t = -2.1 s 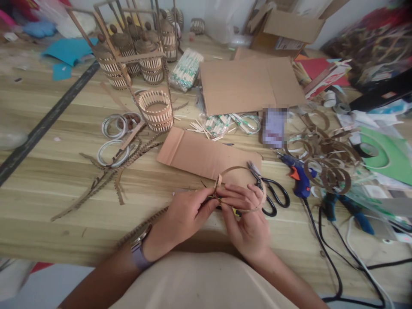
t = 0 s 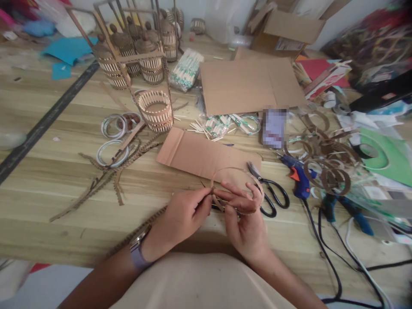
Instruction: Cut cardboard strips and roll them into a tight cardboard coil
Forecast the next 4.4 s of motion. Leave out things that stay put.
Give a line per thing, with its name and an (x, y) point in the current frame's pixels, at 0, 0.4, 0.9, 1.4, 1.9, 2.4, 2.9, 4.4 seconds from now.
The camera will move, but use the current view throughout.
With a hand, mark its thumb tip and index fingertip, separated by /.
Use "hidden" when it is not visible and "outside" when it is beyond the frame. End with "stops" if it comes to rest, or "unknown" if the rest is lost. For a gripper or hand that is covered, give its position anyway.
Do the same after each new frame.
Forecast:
curled brown paper strip: (237, 185) (243, 178) (256, 168) (267, 160) stops
corrugated cardboard strip: (153, 218) (154, 218) (156, 199) (186, 167) (186, 167) hidden hidden hidden
bunch of corrugated cardboard strips: (113, 174) (113, 174) (113, 174) (113, 174) (133, 161) (145, 166) (152, 159) (183, 142)
left hand: (209, 196)/(210, 207) (211, 196)/(213, 205) (215, 193)/(211, 196) (170, 163)/(145, 134) (148, 180)/(133, 165) (136, 176)/(136, 174) (118, 178)/(131, 175) (192, 142)/(187, 146)
right hand: (226, 203)/(223, 207) (243, 190)/(240, 199) unknown

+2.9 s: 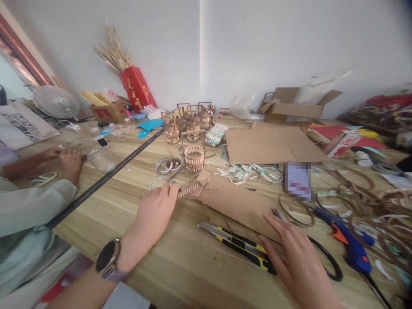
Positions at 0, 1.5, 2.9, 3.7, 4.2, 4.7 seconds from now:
bunch of corrugated cardboard strips: (187, 189) (210, 180) (230, 168) stops
narrow cardboard sheet: (235, 202) (235, 202) (227, 205) (225, 204) (234, 212) (234, 214)
left hand: (165, 196)/(171, 197) (218, 181)/(213, 184) unknown
right hand: (263, 237)/(261, 216) (268, 208)/(262, 205) (242, 250)/(237, 228) (260, 251)/(251, 228) (290, 236)/(283, 225) (268, 201)/(258, 201)

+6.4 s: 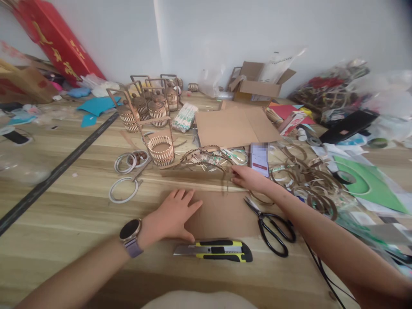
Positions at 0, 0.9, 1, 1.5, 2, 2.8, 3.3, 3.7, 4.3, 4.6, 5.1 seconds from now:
narrow cardboard sheet: (212, 215) (206, 198) (207, 199) (206, 201) (203, 203) (203, 202) stops
clear plastic ruler: hidden (208, 200) (209, 207) (211, 208) (207, 211) (202, 213) (203, 214) (205, 210) stops
left hand: (193, 244)/(201, 202) (183, 238)/(190, 215) (184, 244)/(186, 229) (176, 218)/(182, 204) (159, 219)/(167, 212) (154, 223)/(161, 220) (159, 225)/(167, 218) (161, 218)/(168, 212) stops
right hand: (233, 179)/(231, 177) (243, 202)/(243, 209) (241, 207)/(242, 214) (251, 221)/(242, 207) (250, 217)/(240, 207) (249, 213)/(237, 204) stops

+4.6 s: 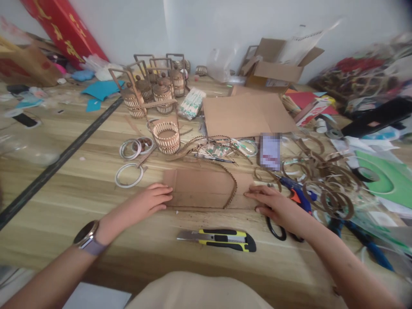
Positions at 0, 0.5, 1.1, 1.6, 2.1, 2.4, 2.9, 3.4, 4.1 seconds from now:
left hand: (165, 205)/(173, 199) (164, 206)/(172, 200) (164, 204)/(171, 200) (162, 201)/(177, 200) (162, 200)/(179, 200) (162, 200)/(179, 200) (161, 200)/(178, 200) (174, 203)/(173, 205) (169, 204)/(177, 203)

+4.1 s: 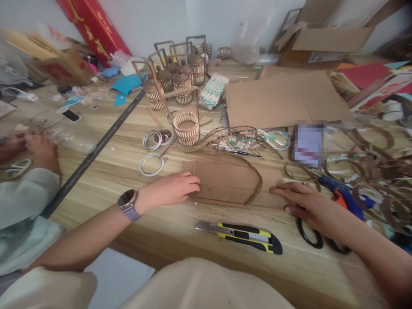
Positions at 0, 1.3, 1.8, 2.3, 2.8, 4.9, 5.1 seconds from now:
black and clear pen: (243, 153) (243, 153) (243, 153) (243, 153) (243, 153) (304, 215) (301, 216)
left hand: (188, 194)/(196, 195) (221, 191)/(218, 199) (226, 189)/(240, 195) (220, 188)/(220, 199) (219, 187)/(218, 198) (221, 189)/(225, 198) unknown
right hand: (287, 203)/(269, 192) (291, 204)/(269, 193) (285, 179)/(272, 168) (308, 210)/(305, 213) (355, 198)/(349, 203) (289, 205)/(286, 208) (290, 204)/(286, 209)

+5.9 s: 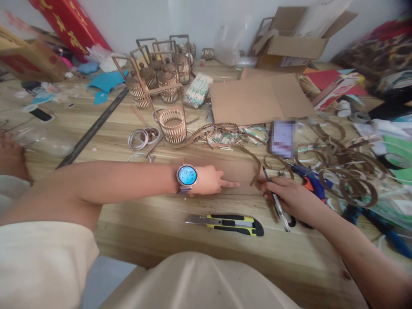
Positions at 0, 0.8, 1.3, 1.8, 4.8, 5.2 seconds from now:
clear plastic ruler: (223, 190) (222, 190) (222, 190) (221, 190) (215, 188) (214, 189)
black and clear pen: (276, 200) (274, 200) (273, 206) (257, 202) (259, 208) (259, 210)
right hand: (268, 191)/(264, 196) (272, 193)/(263, 195) (251, 198)/(244, 200) (234, 195)/(230, 198) (251, 197)/(243, 194) (246, 197)/(240, 190)

